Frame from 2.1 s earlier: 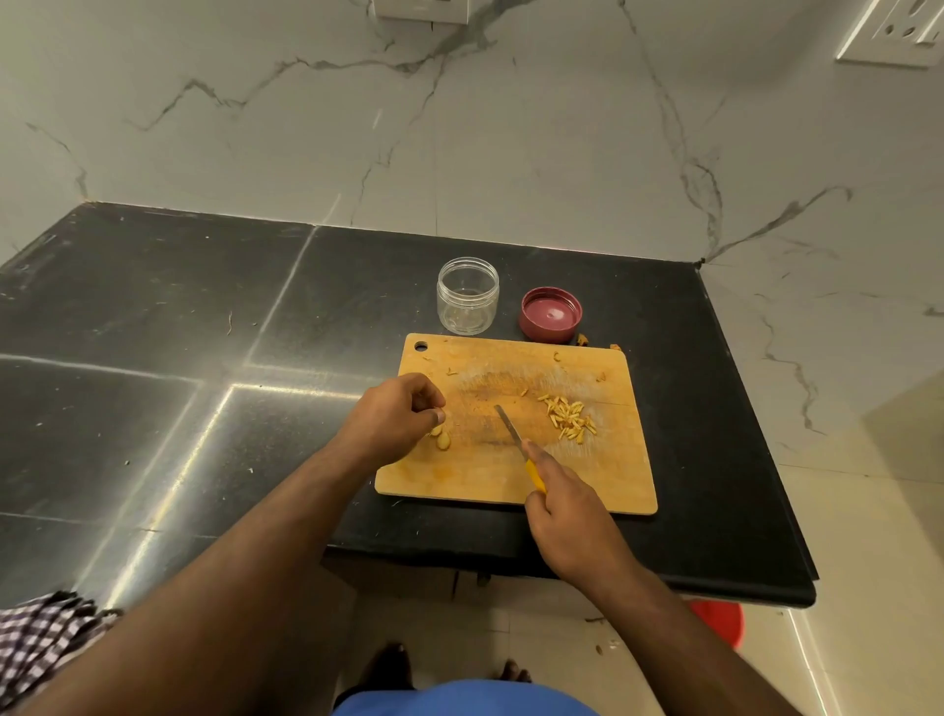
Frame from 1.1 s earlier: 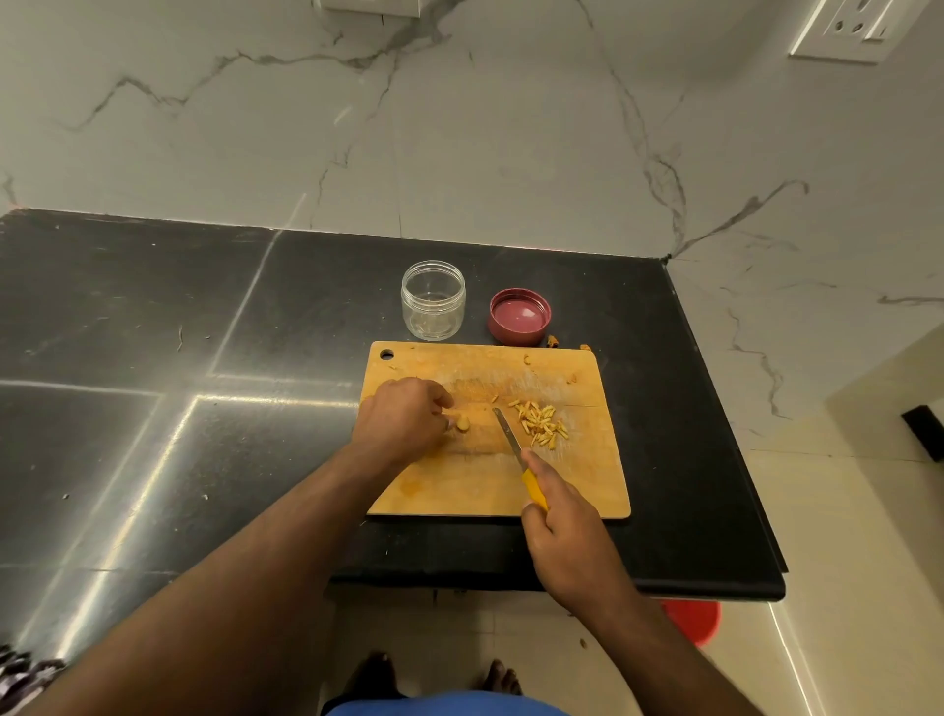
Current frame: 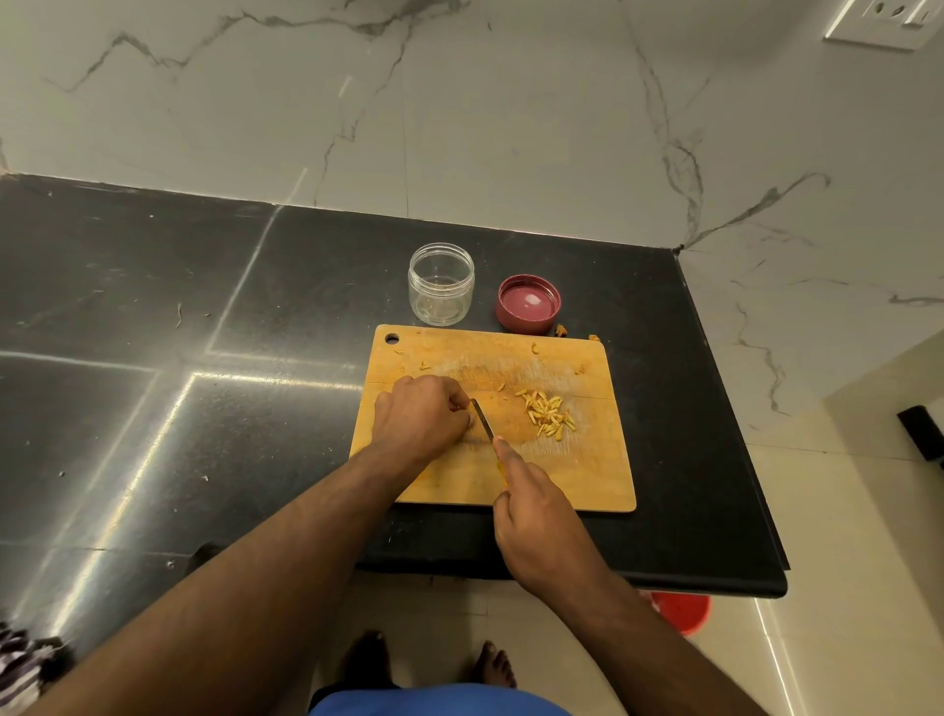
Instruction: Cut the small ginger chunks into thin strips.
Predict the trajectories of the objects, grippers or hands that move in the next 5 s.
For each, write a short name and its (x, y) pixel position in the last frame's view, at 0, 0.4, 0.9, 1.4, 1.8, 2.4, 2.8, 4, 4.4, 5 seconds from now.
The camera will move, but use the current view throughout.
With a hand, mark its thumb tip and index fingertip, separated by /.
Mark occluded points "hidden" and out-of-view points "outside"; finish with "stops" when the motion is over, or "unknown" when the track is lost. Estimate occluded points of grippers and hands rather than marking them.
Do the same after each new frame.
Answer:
right hand: (497, 481)/(495, 424) (495, 481)/(492, 425) (499, 501)/(499, 444) (495, 485)/(495, 427) (488, 484)/(485, 425) (507, 499)/(509, 439) (494, 485)/(493, 427) (499, 486)/(496, 428) (493, 487)/(485, 426) (495, 481)/(489, 425)

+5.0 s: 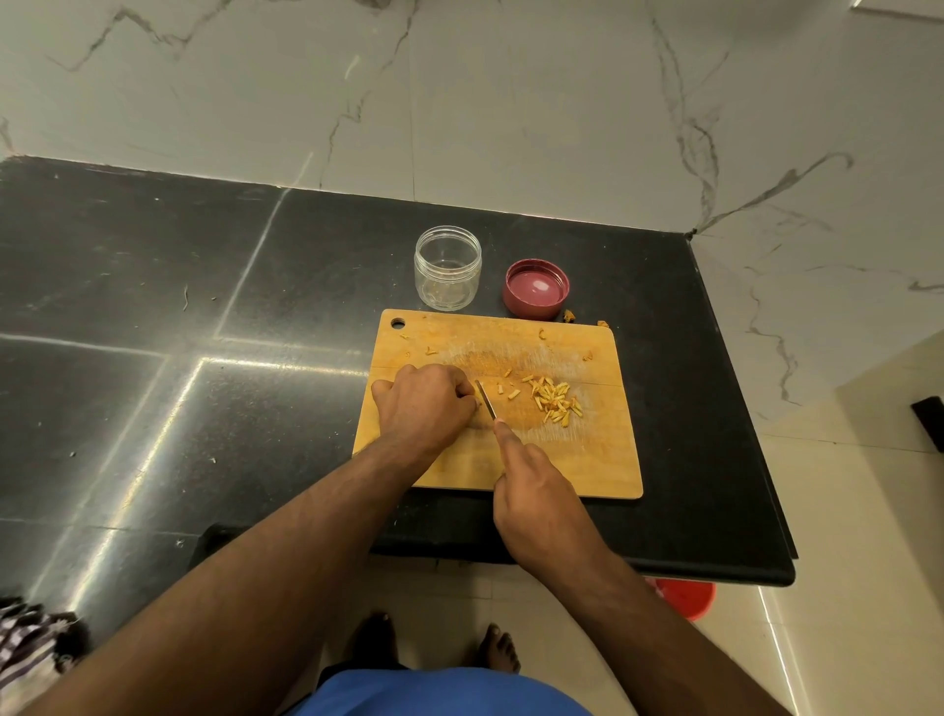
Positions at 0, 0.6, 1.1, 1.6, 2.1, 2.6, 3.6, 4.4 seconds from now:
yellow-handled knife: (496, 421) (490, 419) (517, 432) (491, 423) (514, 438) (491, 426) (494, 428) (507, 423)
left hand: (471, 386)/(469, 392) (467, 386)/(469, 392) (467, 386)/(469, 386) (466, 385)/(469, 388) (467, 388)/(468, 392) (466, 388)/(469, 394) (430, 376)/(443, 370) (420, 377)/(435, 368)
right hand: (501, 466)/(496, 410) (502, 471)/(491, 408) (520, 481)/(518, 420) (499, 466)/(491, 411) (514, 491)/(512, 430) (497, 472)/(493, 415) (499, 480)/(496, 420) (517, 471)/(518, 416)

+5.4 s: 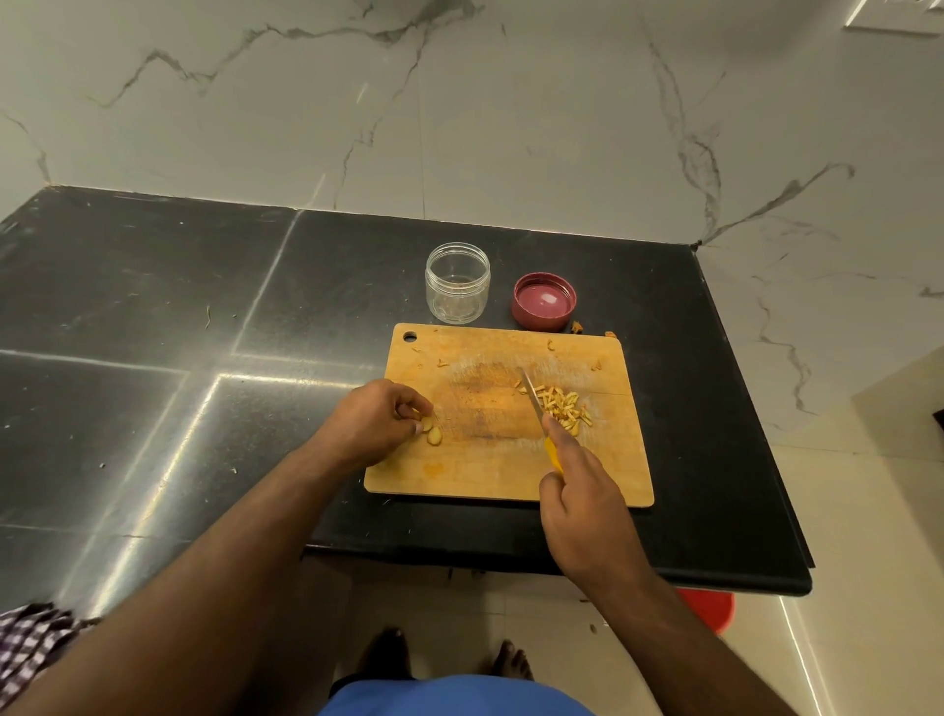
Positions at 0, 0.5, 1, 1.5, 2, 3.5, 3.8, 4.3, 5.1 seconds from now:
yellow-handled knife: (544, 422) (537, 437) (527, 439) (519, 437) (526, 432) (516, 434) stops
left hand: (421, 420)/(431, 407) (417, 418)/(423, 410) (448, 377)/(456, 382) (487, 379)/(496, 383) (479, 367)/(489, 377) (411, 380)/(412, 340) (417, 386)/(415, 340) (403, 407)/(402, 361) (394, 400)/(395, 405)
right hand: (544, 468)/(544, 412) (542, 477)/(540, 422) (536, 473)/(532, 421) (525, 469)/(521, 415) (527, 463)/(525, 410) (520, 462)/(514, 417) stops

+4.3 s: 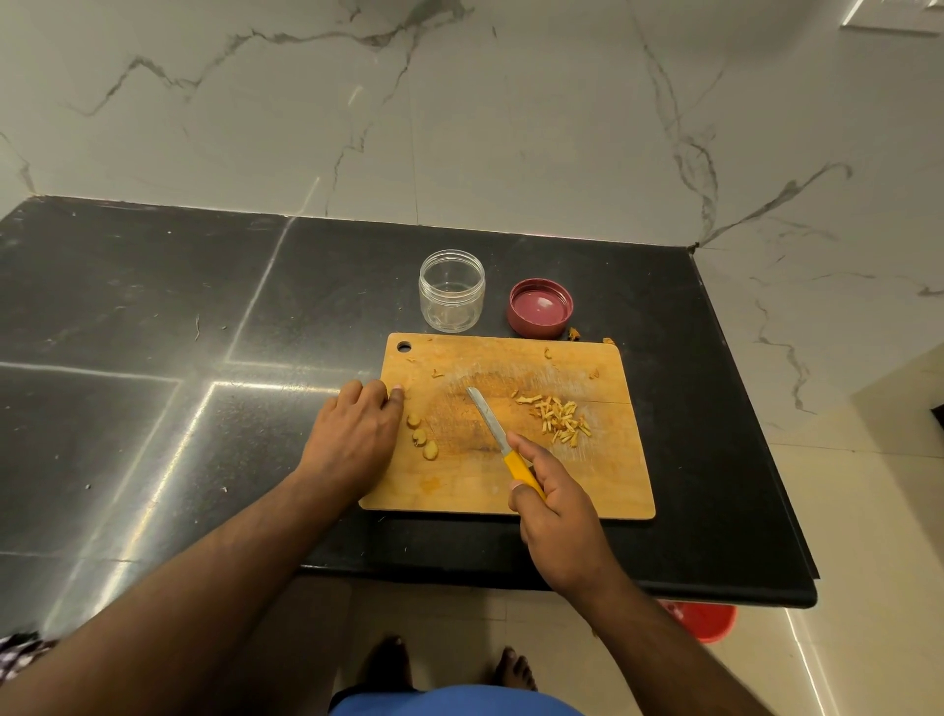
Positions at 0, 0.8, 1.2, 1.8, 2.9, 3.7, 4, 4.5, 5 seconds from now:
yellow-handled knife: (507, 450) (510, 450) (526, 452) (544, 456) (508, 449) (519, 466) (512, 453) (498, 446) (518, 460)
small ginger slice: hidden hidden (453, 416) (481, 414) stops
left hand: (397, 419)/(396, 372) (388, 413)/(389, 418) (450, 409)/(472, 399) (474, 406)/(485, 394) (477, 415)/(479, 412) stops
right hand: (513, 481)/(506, 432) (518, 482)/(509, 433) (531, 480)/(524, 432) (549, 476)/(544, 435) (515, 486)/(510, 432) (524, 509)/(520, 451) (515, 498)/(511, 439) (504, 490)/(498, 431) (520, 508)/(517, 449)

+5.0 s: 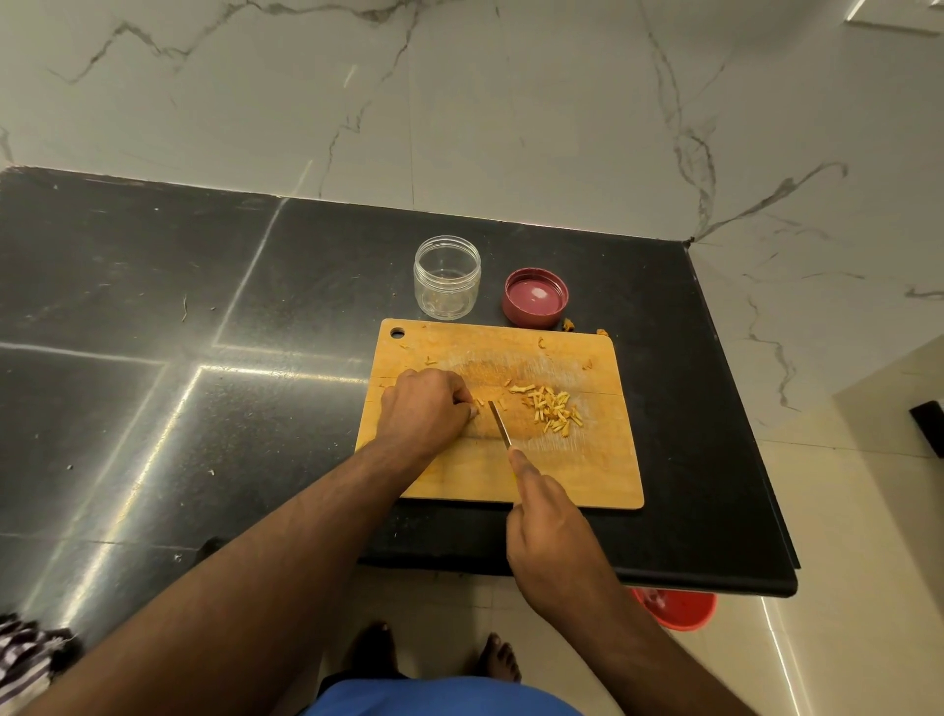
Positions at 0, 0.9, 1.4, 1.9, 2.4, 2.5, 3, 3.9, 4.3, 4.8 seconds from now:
yellow-handled knife: (510, 447) (499, 455) (491, 437) (495, 451) (491, 435) (490, 435) (501, 459) (536, 447) stops
small ginger slice: hidden hidden hidden hidden hidden hidden hidden (411, 423) (418, 423) (430, 420)
left hand: (470, 400)/(468, 401) (469, 401)/(467, 405) (467, 399)/(468, 404) (470, 401)/(467, 405) (463, 397)/(465, 402) (464, 397)/(465, 404) (465, 397)/(465, 400) (396, 387)/(421, 383) (419, 423)/(432, 417) (424, 430)/(431, 426)
right hand: (512, 495)/(510, 436) (505, 503)/(503, 443) (496, 483)/(492, 424) (501, 499)/(497, 440) (498, 482)/(492, 423) (495, 480)/(489, 423) (507, 499)/(503, 443) (533, 495)/(533, 439) (534, 485)/(533, 431) (540, 486)/(539, 432)

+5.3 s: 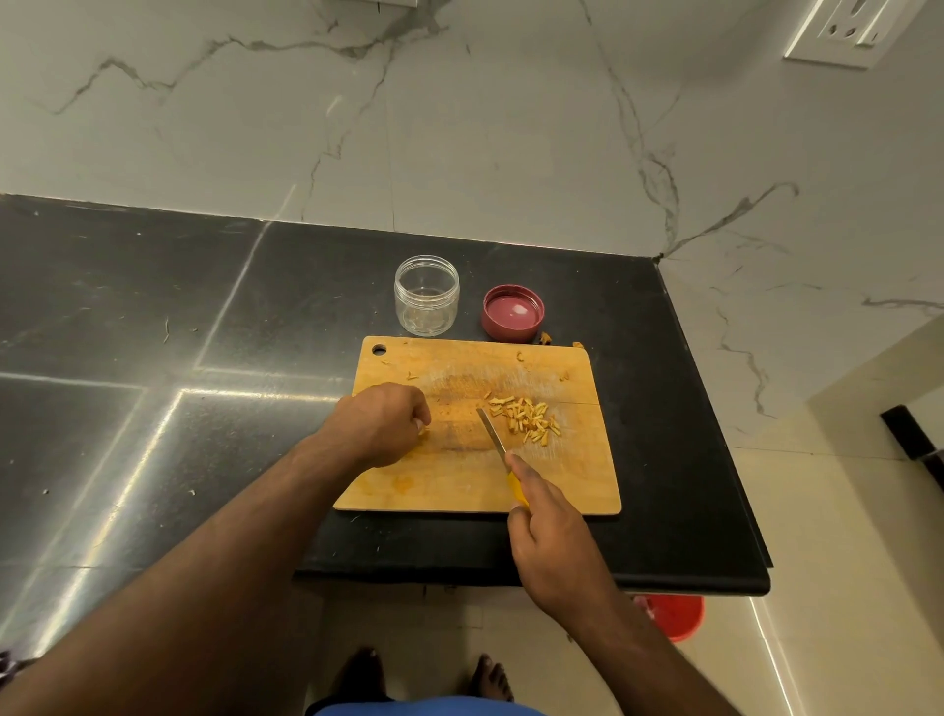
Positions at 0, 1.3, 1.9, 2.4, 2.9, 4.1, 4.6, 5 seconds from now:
yellow-handled knife: (504, 458) (502, 459) (483, 450) (473, 446) (499, 459) (485, 458) (467, 443) (482, 478)
small ginger slice: (423, 431) (457, 425) stops
left hand: (418, 411)/(432, 414) (453, 422)/(449, 411) (458, 419)/(452, 414) (456, 417)/(450, 416) (452, 419)/(450, 409) (450, 419)/(450, 412) stops
right hand: (513, 497)/(509, 443) (509, 496)/(505, 441) (490, 492)/(485, 438) (478, 492)/(475, 437) (502, 509)/(500, 449) (488, 507)/(487, 446) (471, 487)/(468, 432) (488, 522)/(487, 461)

